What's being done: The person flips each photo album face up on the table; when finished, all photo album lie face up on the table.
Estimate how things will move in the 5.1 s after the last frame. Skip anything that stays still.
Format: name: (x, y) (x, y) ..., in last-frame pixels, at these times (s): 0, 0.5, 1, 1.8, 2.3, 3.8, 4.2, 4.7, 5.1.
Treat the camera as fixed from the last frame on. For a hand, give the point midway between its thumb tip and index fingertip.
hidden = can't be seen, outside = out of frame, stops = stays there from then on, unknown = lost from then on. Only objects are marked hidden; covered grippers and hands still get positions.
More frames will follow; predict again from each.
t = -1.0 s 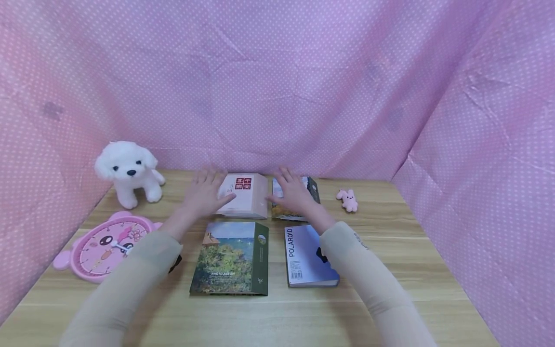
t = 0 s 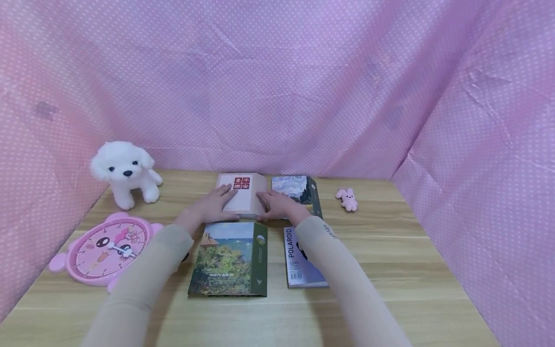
pale pink photo album with red characters: (240, 194) (240, 193) (242, 191) (245, 188) (246, 186) (238, 183) (236, 183) stops
left hand: (235, 203) (234, 202) (233, 200) (237, 197) (241, 190) (233, 176) (229, 173) (224, 177) (219, 181)
right hand: (253, 206) (253, 204) (253, 200) (256, 192) (253, 186) (240, 187) (238, 193) (241, 201) (244, 206)

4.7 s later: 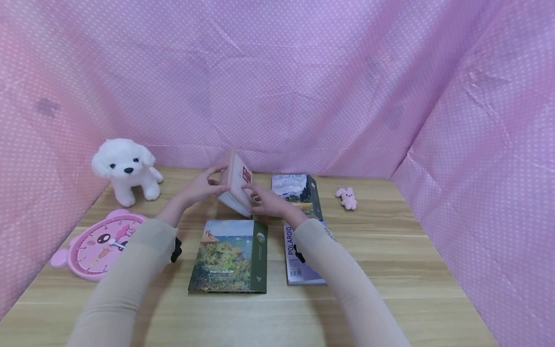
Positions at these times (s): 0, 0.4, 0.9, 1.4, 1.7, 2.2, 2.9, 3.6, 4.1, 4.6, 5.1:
left hand: (224, 175) (219, 179) (215, 187) (215, 191) (214, 192) (209, 195) (217, 188) (256, 190) (277, 205) (277, 213) (278, 214)
right hand: (241, 198) (244, 204) (247, 206) (248, 208) (249, 209) (247, 211) (262, 202) (293, 197) (309, 205) stops

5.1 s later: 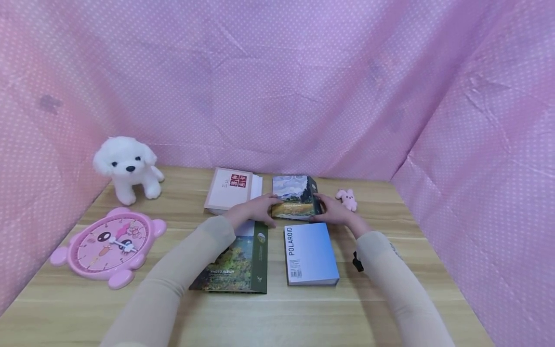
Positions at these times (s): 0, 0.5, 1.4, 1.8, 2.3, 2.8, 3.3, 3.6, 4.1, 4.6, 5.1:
photo album with wheat field and cypress painting: (296, 197) (295, 195) (296, 192) (295, 189) (294, 188) (290, 186) (284, 183) (280, 183) (275, 183) (270, 184) (268, 185)
left hand: (279, 214) (279, 214) (283, 209) (284, 203) (287, 195) (284, 182) (280, 176) (276, 174) (271, 174) (266, 173) (263, 175)
right hand: (310, 206) (311, 202) (310, 194) (306, 190) (303, 187) (297, 184) (289, 182) (284, 183) (278, 187) (272, 191) (271, 194)

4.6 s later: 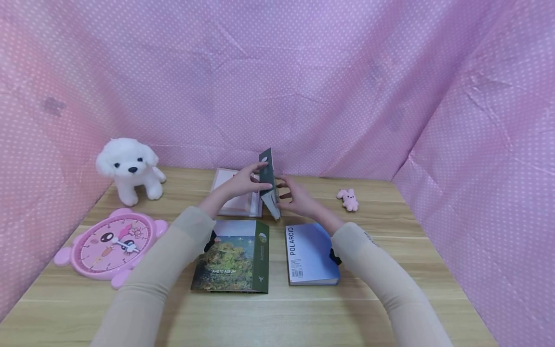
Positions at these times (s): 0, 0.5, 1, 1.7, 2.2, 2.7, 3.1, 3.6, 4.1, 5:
photo album with wheat field and cypress painting: (271, 184) (269, 185) (273, 187) (284, 190) (289, 191) (291, 193) stops
left hand: (267, 173) (263, 175) (263, 179) (272, 182) (275, 187) (276, 191) (275, 197) (277, 199) (272, 198) (258, 212)
right hand: (273, 191) (272, 194) (274, 198) (285, 201) (291, 203) (294, 204) (296, 207) (299, 208) (299, 207) (279, 221)

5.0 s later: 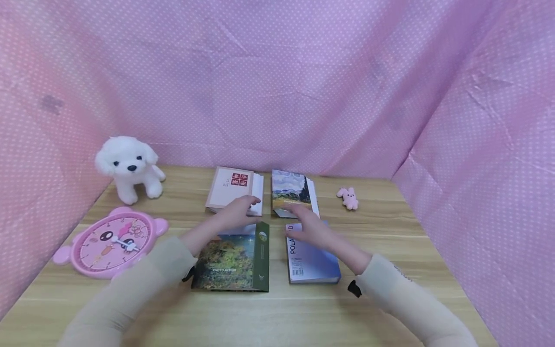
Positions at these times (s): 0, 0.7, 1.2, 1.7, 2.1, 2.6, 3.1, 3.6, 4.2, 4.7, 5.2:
green photo album with coastal garden painting: (232, 254) (232, 254) (232, 254) (232, 254) (233, 254) (238, 254) (240, 252) (242, 249) (245, 244) (255, 237) (260, 234)
left hand: (258, 211) (246, 228) (245, 232) (243, 233) (243, 233) (242, 230) (241, 228) (245, 221) (246, 213) (249, 205) (250, 205)
right hand: (280, 220) (260, 256) (254, 271) (252, 273) (255, 271) (258, 265) (257, 266) (254, 261) (252, 254) (256, 246) (257, 239)

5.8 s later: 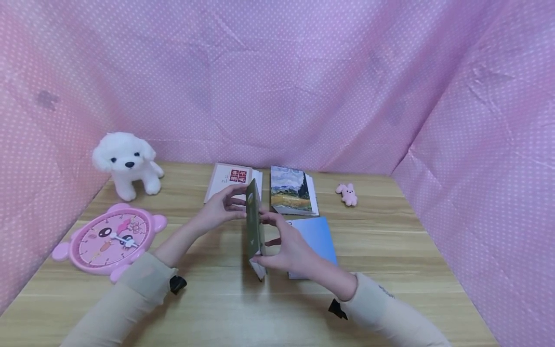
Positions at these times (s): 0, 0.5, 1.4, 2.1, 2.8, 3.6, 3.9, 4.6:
green photo album with coastal garden painting: (255, 230) (251, 232) (244, 235) (239, 237) (236, 241) (227, 245) (225, 246) (219, 247)
left hand: (245, 201) (241, 200) (233, 204) (222, 207) (213, 214) (210, 217) (208, 219) (202, 221)
right hand: (251, 237) (248, 247) (246, 253) (242, 257) (241, 263) (236, 266) stops

